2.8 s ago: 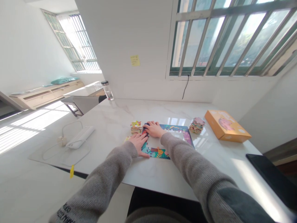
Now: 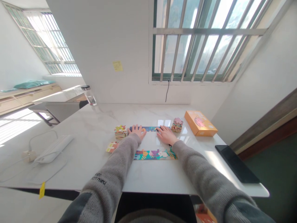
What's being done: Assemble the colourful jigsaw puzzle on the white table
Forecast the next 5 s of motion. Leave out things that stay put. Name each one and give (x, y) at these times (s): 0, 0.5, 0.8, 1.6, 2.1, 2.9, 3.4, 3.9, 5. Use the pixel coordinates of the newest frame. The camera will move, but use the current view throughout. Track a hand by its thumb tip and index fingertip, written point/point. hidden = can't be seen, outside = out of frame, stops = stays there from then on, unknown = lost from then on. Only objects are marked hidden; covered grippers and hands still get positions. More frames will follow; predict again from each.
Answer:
colourful puzzle border: (152, 142) (152, 146) (152, 148) (153, 151) stops
tall stack of puzzle pieces: (177, 125) (177, 125) (177, 125) (177, 125) (177, 125) (177, 125) (177, 125) (178, 126) (185, 127)
left hand: (144, 132)/(142, 126) (144, 133)/(143, 129) (145, 135)/(143, 131) (145, 137)/(144, 133) (143, 144)/(142, 137) (154, 135)/(155, 132) (168, 117)/(169, 123) (171, 118)/(173, 124) (177, 123)/(177, 125)
right hand: (158, 134)/(157, 128) (158, 137)/(158, 131) (159, 139)/(158, 132) (161, 142)/(160, 135) (169, 141)/(167, 134) (185, 134)/(183, 129) (191, 129)/(188, 125) (188, 127)/(185, 123) unknown

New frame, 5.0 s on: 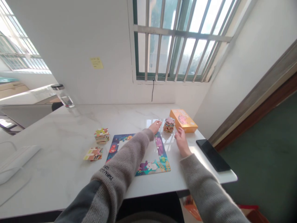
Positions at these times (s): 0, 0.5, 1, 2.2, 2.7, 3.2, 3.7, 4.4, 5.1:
small bunch of puzzle pieces: hidden hidden hidden hidden hidden (170, 121) (170, 119) (139, 143) (137, 147)
left hand: (162, 122)/(162, 124) (131, 161)/(136, 155) (123, 176)/(125, 159) (126, 168)/(127, 157) (123, 166)/(126, 158) (121, 165)/(125, 159) (120, 163)/(124, 157) (138, 147)/(138, 143) (137, 148)/(136, 141)

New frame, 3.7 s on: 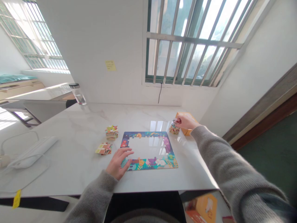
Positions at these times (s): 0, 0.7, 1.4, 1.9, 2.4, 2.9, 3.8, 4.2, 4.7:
small bunch of puzzle pieces: (177, 121) (147, 141) (144, 145) stops
orange puzzle piece: hidden hidden hidden (177, 123) (157, 134) (150, 143) hidden hidden hidden
dark green puzzle piece: hidden hidden hidden hidden hidden hidden hidden (176, 121) (155, 137)
left hand: (129, 158)/(133, 153) (146, 145)/(146, 142) (144, 146)/(143, 140) (145, 147)/(144, 139) stops
right hand: (177, 125)/(180, 122) (148, 146)/(151, 143) (174, 128)/(175, 124) (178, 126)/(177, 124) (160, 133)/(159, 132) (152, 144)/(147, 134) (174, 129)/(174, 127) (177, 124)/(176, 123) (158, 136)/(157, 135)

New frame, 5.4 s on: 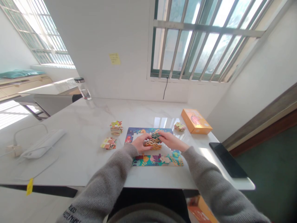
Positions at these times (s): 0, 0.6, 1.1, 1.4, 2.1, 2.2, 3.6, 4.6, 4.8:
dark green puzzle piece: (155, 136) (156, 135) (155, 136) (155, 135) (170, 125) (175, 122) hidden hidden hidden
left hand: (151, 147)/(152, 141) (151, 146)/(151, 140) (151, 146)/(150, 140) (151, 146)/(151, 139) (148, 144)/(148, 139) (148, 144)/(148, 139) (147, 144)/(148, 138) (148, 149)/(146, 140) (148, 149)/(147, 141)
right hand: (159, 137)/(156, 138) (161, 135)/(157, 136) (164, 135)/(161, 133) (158, 137)/(153, 134) (172, 127)/(170, 125) (176, 125)/(174, 123) (156, 148)/(153, 133) (154, 146)/(149, 141) (156, 149)/(151, 143)

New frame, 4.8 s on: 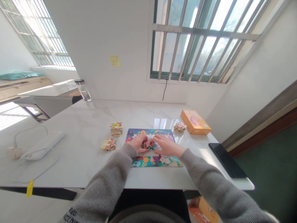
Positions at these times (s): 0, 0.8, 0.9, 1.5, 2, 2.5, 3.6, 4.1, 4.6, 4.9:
small bunch of puzzle pieces: (148, 144) (146, 143) (146, 143) (147, 144) (147, 143) (147, 143) (151, 181) (152, 179) stops
orange puzzle piece: hidden (162, 142) (162, 142) (159, 137) (157, 143) (155, 141) hidden hidden hidden hidden
left hand: (148, 150)/(147, 142) (145, 150)/(146, 140) (145, 150)/(147, 141) (146, 149)/(148, 141) (146, 148)/(148, 141) (145, 148)/(147, 142) (145, 180)/(154, 176) (154, 193)/(154, 175) (149, 151)/(151, 137) (149, 151)/(152, 140)
right hand: (156, 150)/(151, 144) (162, 147)/(160, 142) (161, 146)/(159, 141) (159, 138)/(160, 140) (156, 144)/(157, 144) (155, 147)/(153, 142) (160, 140)/(160, 139) (160, 140)/(160, 139) (158, 139)/(158, 139) (154, 142)/(153, 137)

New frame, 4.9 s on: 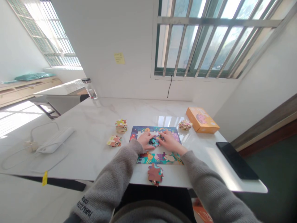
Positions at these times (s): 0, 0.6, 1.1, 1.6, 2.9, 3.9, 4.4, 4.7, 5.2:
dark blue puzzle piece: (161, 137) (159, 139) (172, 135) (189, 137) stops
teal puzzle piece: (154, 142) (153, 141) (155, 141) (154, 141) (154, 132) (154, 134) (156, 135) (155, 135) (156, 140)
left hand: (154, 148)/(156, 137) (154, 148)/(155, 138) (153, 146)/(156, 135) (152, 146)/(157, 134) (153, 134)/(150, 132) (155, 135)/(151, 135) (153, 142)/(155, 134) (153, 142)/(153, 134) (153, 145)/(153, 139)
right hand: (159, 139)/(157, 134) (158, 144)/(158, 141) (174, 133)/(171, 129) (191, 135)/(191, 132) (169, 133)/(165, 131) (157, 139)/(154, 133) (158, 138)/(156, 134) (162, 138)/(158, 133) (161, 141)/(159, 139)

